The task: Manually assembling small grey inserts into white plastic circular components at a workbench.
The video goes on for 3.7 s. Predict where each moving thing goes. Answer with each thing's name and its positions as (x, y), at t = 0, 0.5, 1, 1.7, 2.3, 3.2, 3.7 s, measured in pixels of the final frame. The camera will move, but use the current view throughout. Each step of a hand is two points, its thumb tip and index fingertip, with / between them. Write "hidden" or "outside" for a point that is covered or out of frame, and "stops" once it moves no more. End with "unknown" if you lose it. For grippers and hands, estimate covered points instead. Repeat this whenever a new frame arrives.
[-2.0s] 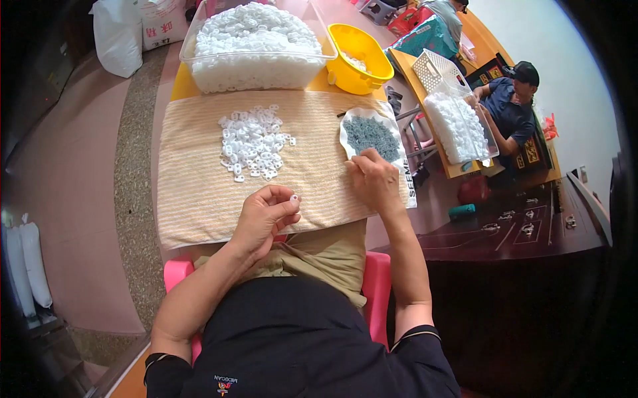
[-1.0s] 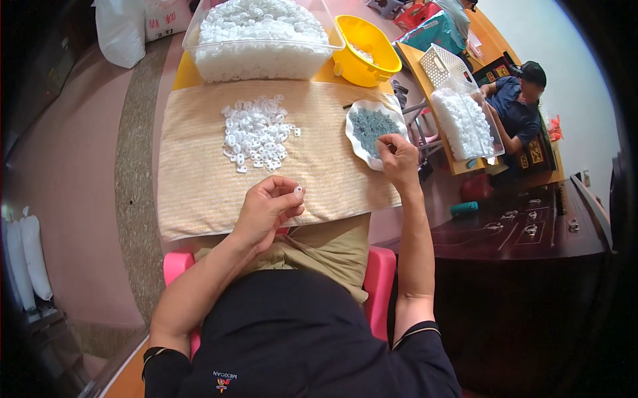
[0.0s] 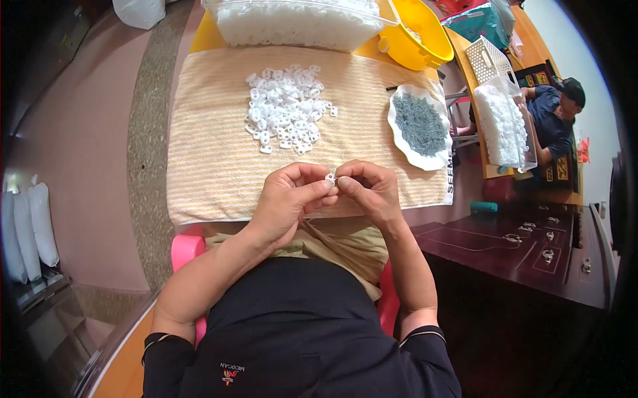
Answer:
right hand: (341, 181)/(338, 178) (340, 182)/(338, 180) (340, 184)/(337, 182) (337, 182)/(333, 184) (337, 181)/(333, 187) (332, 114)/(329, 103) (327, 115)/(332, 110)

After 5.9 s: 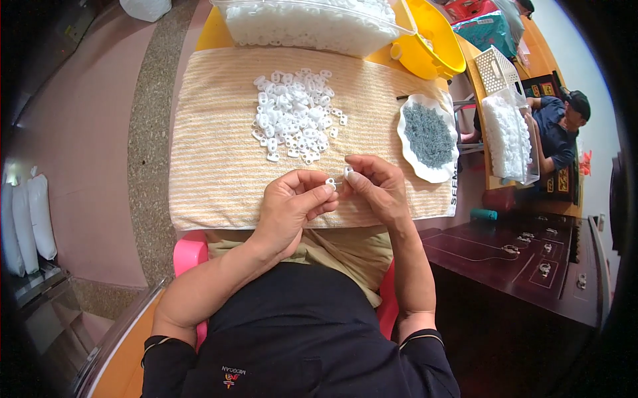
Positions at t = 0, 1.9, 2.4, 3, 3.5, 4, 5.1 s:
white plastic two-hole housing: (348, 173) (344, 179) (345, 180) (345, 180) (341, 184) stops
right hand: (351, 176)/(346, 163) (345, 187)/(342, 168) (346, 190)/(341, 169) (347, 192)/(343, 170) (343, 194)/(339, 172) stops

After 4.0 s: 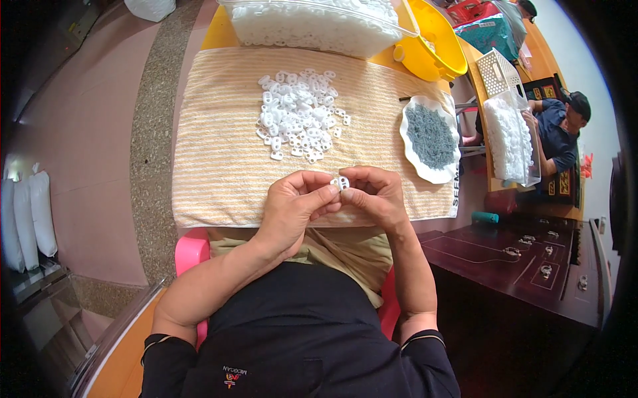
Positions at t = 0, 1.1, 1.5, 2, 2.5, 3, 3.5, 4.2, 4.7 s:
small white plastic inner piece: (335, 184) (337, 185) (339, 186) (342, 191) (343, 194) (376, 163) hidden hidden hidden
white plastic two-hole housing: (344, 183) (344, 185) (344, 187) (345, 191) (345, 195) (376, 163) hidden hidden hidden
small white plastic inner piece: (346, 119) (346, 119) (346, 119) (346, 119) (346, 119) (346, 119) (346, 119) (345, 125) (338, 178)
left hand: (333, 189)/(331, 181) (333, 188)/(333, 183) (331, 187)/(333, 183) (335, 190)/(334, 188) (338, 195)/(336, 194) (337, 188)/(337, 187) (339, 190)/(340, 186) (336, 186)/(337, 184) (328, 176)/(335, 175)
right hand: (345, 194)/(341, 173) (348, 193)/(339, 175) (346, 195)/(340, 177) (347, 201)/(341, 180) (343, 207)/(339, 185) (378, 163)/(379, 156) (446, 70)/(445, 66) (350, 127)/(352, 118) (342, 175)/(338, 164)

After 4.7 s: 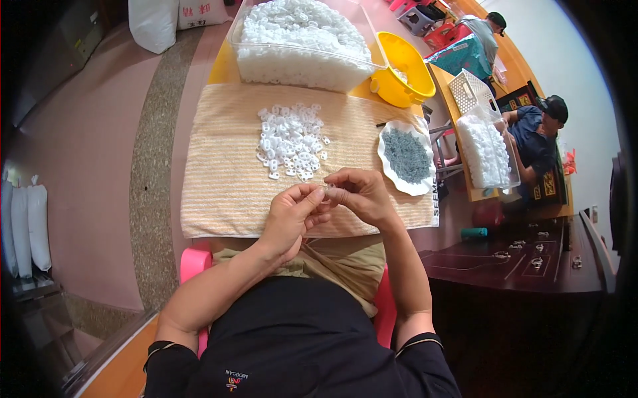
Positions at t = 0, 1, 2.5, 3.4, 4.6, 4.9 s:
small white plastic inner piece: (326, 189) (328, 201) (330, 205) (332, 200) (329, 194) (328, 195)
small grey spring insert: hidden hidden (404, 159) (333, 202) stops
left hand: (318, 190)/(324, 190) (320, 194)/(325, 197) (321, 197)/(324, 199) stops
right hand: (329, 190)/(326, 182) (360, 195)/(362, 186) (407, 160)/(408, 159) (338, 199)/(339, 204) (339, 200)/(334, 200) (337, 201)/(333, 201)

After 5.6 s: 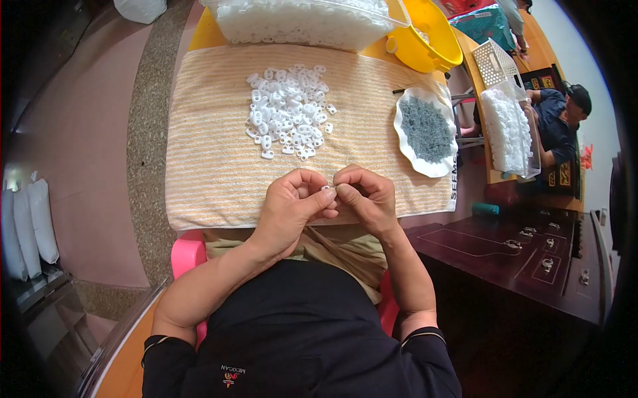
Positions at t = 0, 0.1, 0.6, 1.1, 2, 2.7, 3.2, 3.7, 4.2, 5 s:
small white plastic inner piece: (326, 189) (326, 189) (328, 191) (330, 193) (334, 198) (338, 202) (333, 197) (346, 200) (348, 203) (350, 215)
left hand: (330, 190)/(327, 185) (330, 190)/(328, 186) (333, 193)/(332, 188) (336, 196)/(336, 189) (339, 199)/(337, 192) (343, 206)/(339, 201) (340, 201)/(335, 194) (346, 202)/(341, 196) (346, 207)/(343, 199) (351, 216)/(349, 209)
right hand: (340, 187)/(337, 186) (340, 189)/(338, 187) (344, 189)/(341, 191) (344, 191)/(340, 195) (347, 193)/(343, 196) (379, 141)/(380, 137) (372, 379)/(364, 375) outside (361, 210)/(358, 200) (357, 211)/(353, 207)

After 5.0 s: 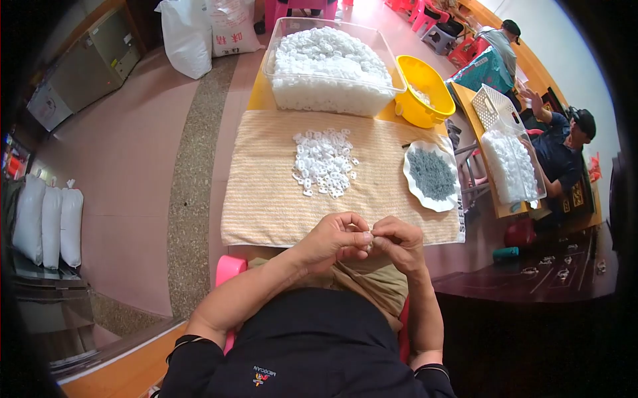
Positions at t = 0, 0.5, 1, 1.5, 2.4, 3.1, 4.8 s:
small white plastic inner piece: (370, 235) (370, 225) (366, 226) (363, 225) (364, 226) (364, 229) (354, 212)
small grey spring insert: hidden (373, 224) (370, 227) (368, 228) (367, 228) (367, 231) (359, 210)
left hand: (370, 235)/(369, 231) (364, 226)/(366, 220) (362, 228)/(367, 223) (360, 225)/(364, 221) (361, 226)/(363, 222) (362, 231)/(366, 227) (351, 214)/(353, 208)
right hand: (376, 239)/(373, 235) (379, 226)/(375, 226) (374, 226)/(372, 226) (371, 230)/(370, 228) (370, 230)/(369, 230) (372, 231)/(368, 234) (354, 176)/(358, 174)

